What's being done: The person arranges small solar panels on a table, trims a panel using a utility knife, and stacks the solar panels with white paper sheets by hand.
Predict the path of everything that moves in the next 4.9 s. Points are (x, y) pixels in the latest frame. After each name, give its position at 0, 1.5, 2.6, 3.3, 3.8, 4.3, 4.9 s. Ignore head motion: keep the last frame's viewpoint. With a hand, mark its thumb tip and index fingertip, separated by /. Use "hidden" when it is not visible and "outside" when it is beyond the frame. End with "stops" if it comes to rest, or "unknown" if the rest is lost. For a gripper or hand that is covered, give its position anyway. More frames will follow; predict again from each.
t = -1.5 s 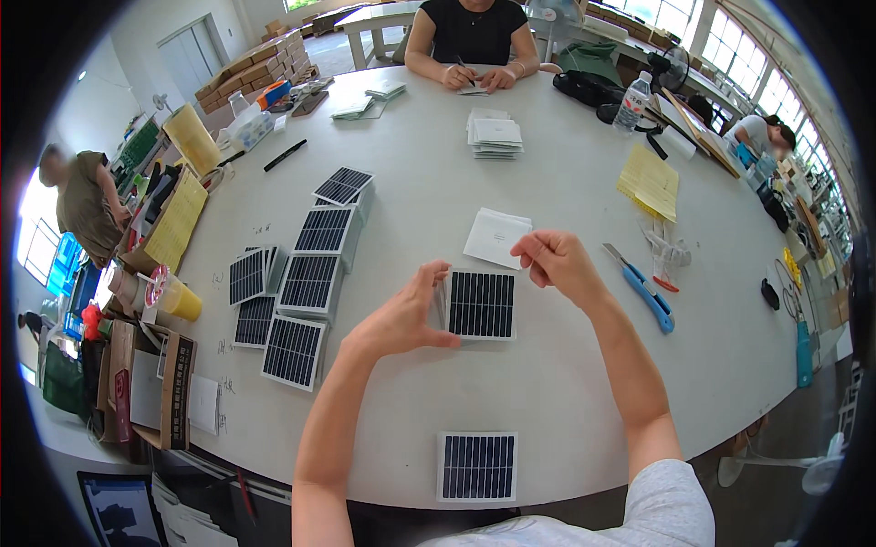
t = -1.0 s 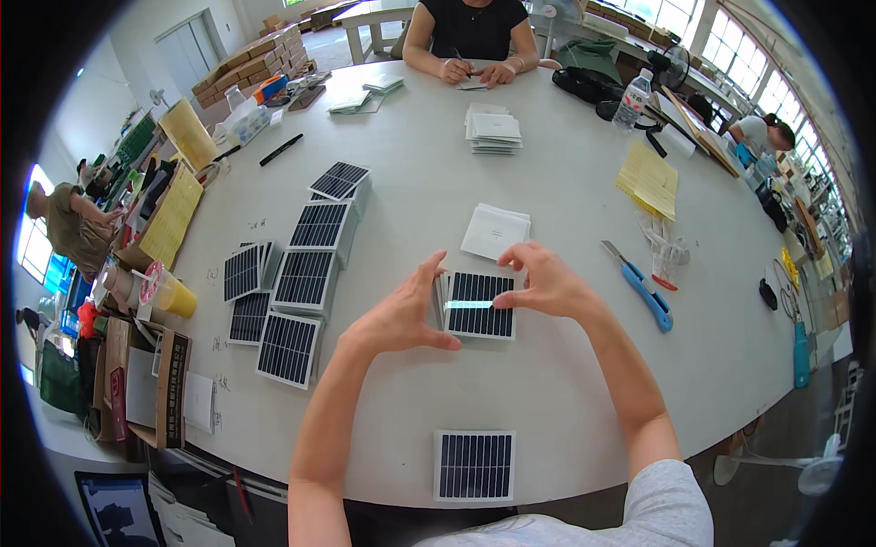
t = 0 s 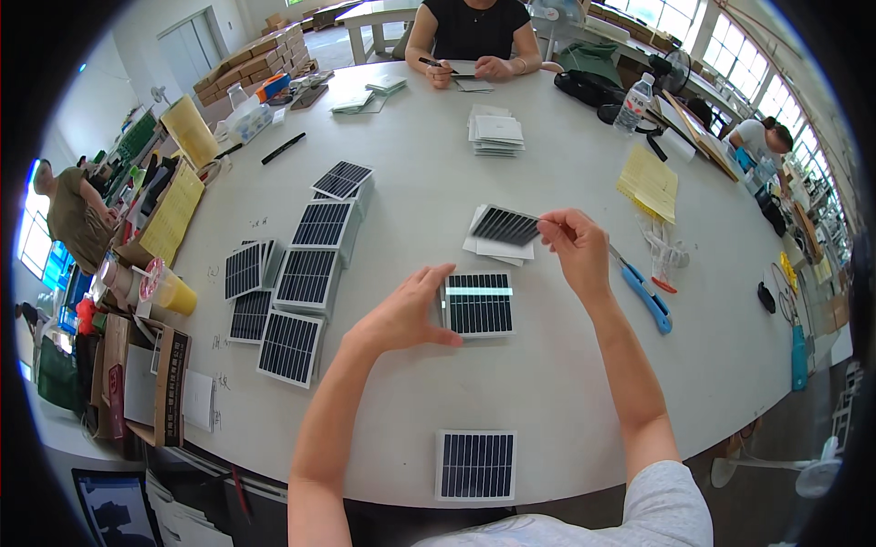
small solar panel: (480, 302) (500, 224) hidden hidden hidden hidden hidden
small solar panel: hidden (477, 305) (476, 303) (505, 217) hidden hidden hidden
small solar panel: hidden hidden hidden (475, 307) (506, 230) hidden hidden
small solar panel: hidden hidden hidden hidden (473, 308) (499, 220) (496, 221)
small solar panel: hidden hidden hidden hidden hidden (476, 310) (488, 289)
right hand: (541, 225)/(542, 221) (521, 239)/(521, 233) (495, 278)/(500, 275) (530, 231)/(526, 223) (517, 252)/(519, 241) (510, 260)/(514, 246) (506, 259)/(507, 255)

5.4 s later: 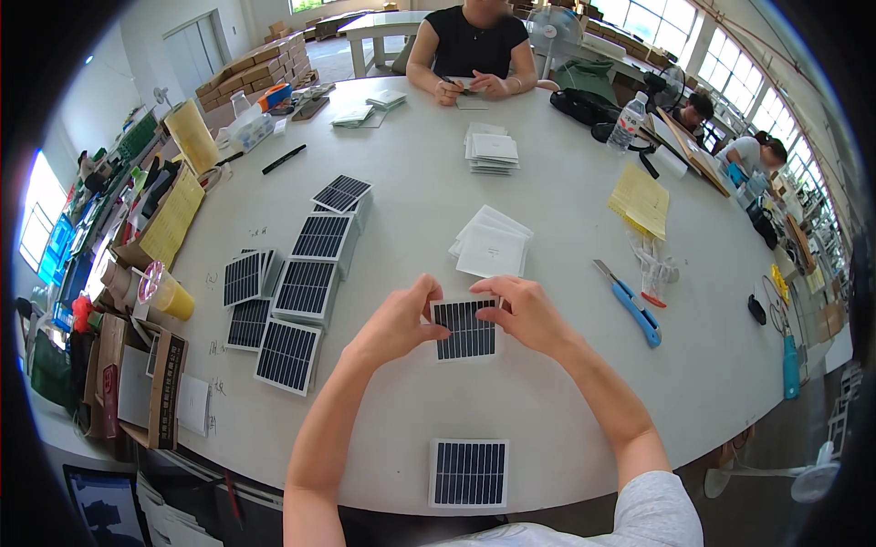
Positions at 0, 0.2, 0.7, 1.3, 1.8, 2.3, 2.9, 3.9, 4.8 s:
small solar panel: (464, 330) (465, 324) (462, 321) (454, 331) (486, 259) (492, 207) hidden hidden hidden
stack of white-backed solar panels: (491, 243) (491, 243) (491, 243) (491, 243) (491, 243) (479, 217) (493, 180) stops
stack of small solar panels: (468, 473) (468, 473) (468, 473) (468, 473) (468, 473) (468, 473) (483, 462) (472, 341) (472, 341)
small solar panel: (469, 473) (469, 473) (469, 473) (469, 473) (469, 473) (469, 473) (485, 460) (476, 332) (460, 328)
left hand: (444, 338)/(439, 297) (447, 320)/(440, 298) (452, 295)/(454, 297) (448, 319)/(442, 321) (405, 245)/(398, 268) (441, 289)/(435, 289) (475, 505)/(488, 445) (459, 298)/(460, 301) (452, 285)/(456, 265)
right hand: (482, 312)/(475, 289) (485, 315)/(475, 299) (473, 320)/(497, 314) (470, 336)/(491, 326) (502, 287)/(523, 284) (493, 242)/(497, 207) (513, 453)/(504, 410) (488, 313)/(488, 279) (487, 291)/(488, 296)

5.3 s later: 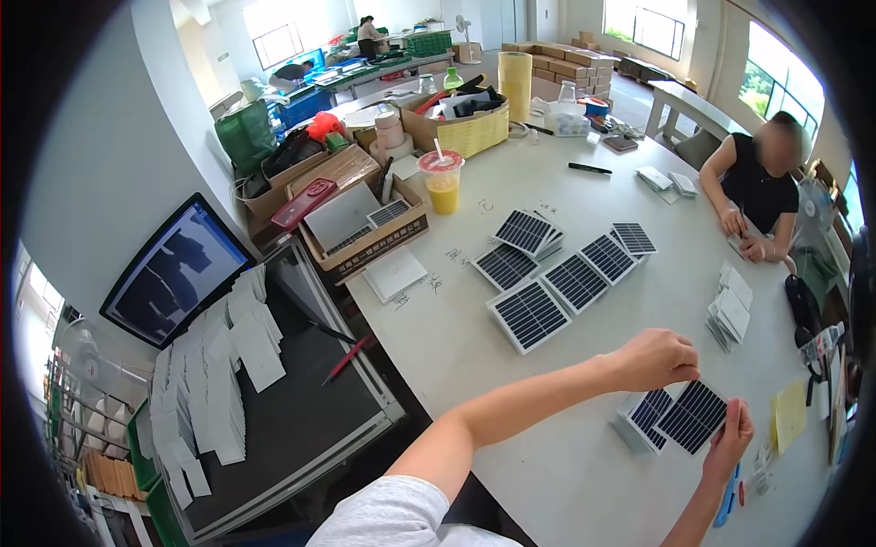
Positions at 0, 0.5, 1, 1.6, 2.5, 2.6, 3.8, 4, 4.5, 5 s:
small solar panel: (693, 416) (677, 368) (663, 384) (716, 357) (689, 382) hidden hidden hidden hidden hidden
small solar panel: (650, 416) (650, 416) (650, 416) (650, 416) (707, 371) (690, 377) hidden hidden hidden hidden
small solar panel: hidden hidden hidden hidden (649, 412) (649, 412) (649, 414) (658, 416) (707, 385) (707, 376)
left hand: (693, 378)/(686, 374) (676, 335)/(677, 339) (667, 344)/(667, 358) (639, 411)/(656, 361) (627, 416)/(651, 379) (626, 413)/(648, 378) (604, 434)/(663, 374) (608, 434)/(672, 377) (639, 419)/(662, 361) (631, 425)/(663, 373)
right hand: (736, 399)/(725, 423) (701, 390)/(690, 400) (679, 410)/(672, 420) (724, 387)/(724, 382) (710, 393)/(714, 393) (681, 400)/(683, 400) (652, 422)/(668, 406) (661, 423)/(676, 408) (714, 399)/(713, 399) (655, 404)/(689, 375)

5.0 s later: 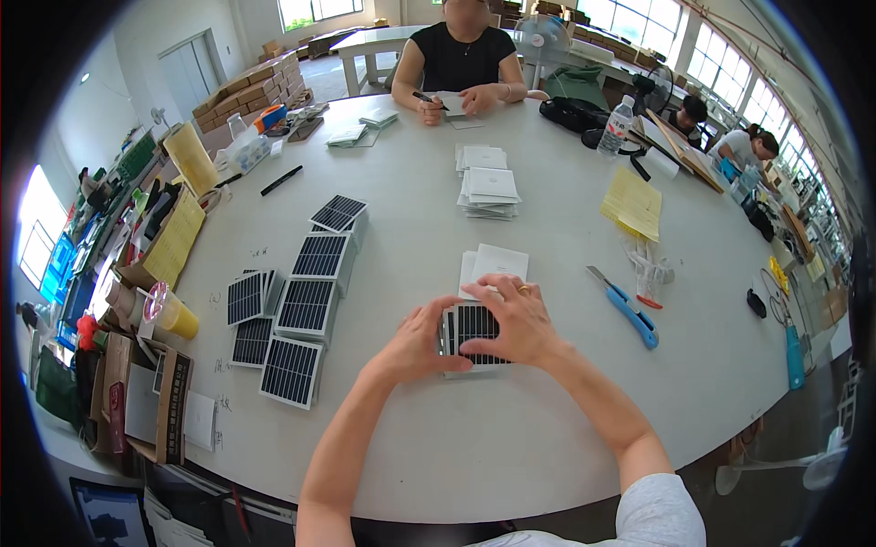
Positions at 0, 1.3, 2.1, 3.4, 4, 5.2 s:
small solar panel: (479, 334) (502, 268) hidden hidden hidden hidden
small solar panel: hidden (478, 339) (496, 276) (500, 268) stops
small solar panel: hidden hidden (471, 337) (488, 332) (494, 316) (494, 309)
left hand: (468, 368)/(456, 300) (460, 380)/(449, 301) (455, 375)/(444, 302) (447, 306)/(481, 314) (456, 303)/(490, 309) (441, 293)/(479, 302)
right hand: (471, 333)/(481, 281) (517, 286)/(521, 278) (500, 305)/(508, 277) (510, 297)/(513, 302) (522, 280)/(522, 289) (523, 277)/(521, 286)

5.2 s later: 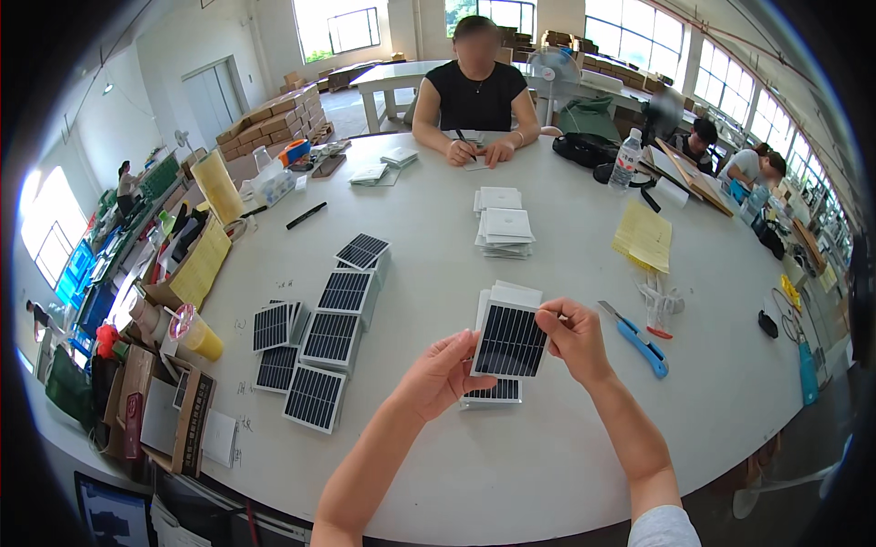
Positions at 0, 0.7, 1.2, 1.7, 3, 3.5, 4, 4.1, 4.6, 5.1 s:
small solar panel: (511, 341) (504, 382) (504, 389) (501, 389) (520, 302) (520, 302) (520, 302) (520, 302) (520, 302) hidden
small solar panel: (493, 388) hidden hidden hidden (482, 370) (473, 349) (465, 346) (462, 348) (519, 279) (519, 300)
left hand: (461, 325)/(497, 333) (461, 336)/(474, 334) (465, 359)/(471, 344) (464, 364)/(473, 347) (471, 382)/(463, 339) (487, 345)/(460, 311) (486, 349)/(464, 308) (461, 332)/(459, 321) (481, 344)/(450, 308) (493, 391)/(472, 334)
right hand: (538, 310)/(536, 318) (520, 335)/(516, 350) (518, 338)/(512, 353) (518, 338)/(514, 354) (504, 346)/(507, 340) (488, 385)/(490, 359) (486, 394)/(493, 367) (483, 389)/(490, 367) (544, 297)/(544, 285) (532, 324)/(537, 295)

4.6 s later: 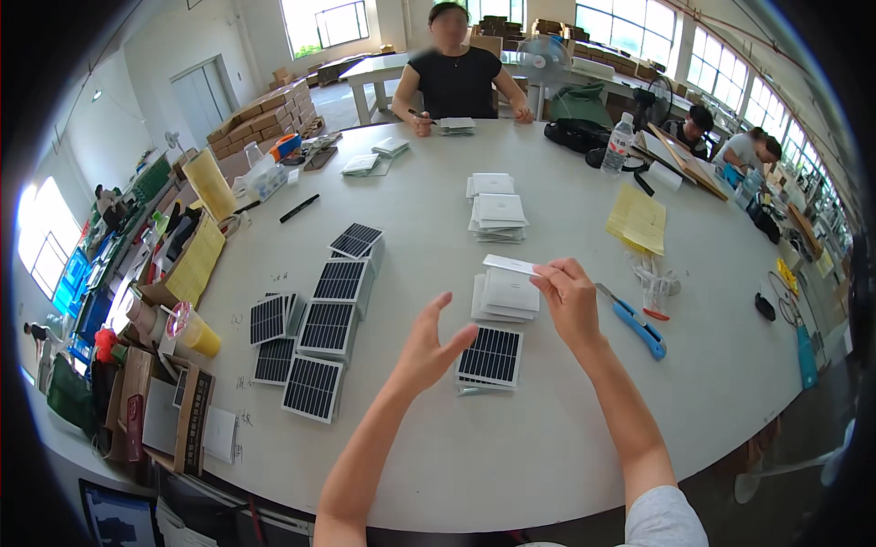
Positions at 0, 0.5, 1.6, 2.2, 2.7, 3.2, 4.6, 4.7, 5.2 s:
small solar panel: (513, 265) (514, 286) stops
left hand: (477, 331)/(446, 297) (491, 378)/(469, 322) (485, 385)/(461, 328) stops
right hand: (539, 283)/(538, 271) (528, 310)/(532, 281) (517, 237)/(586, 146) (528, 252)/(607, 146) unknown

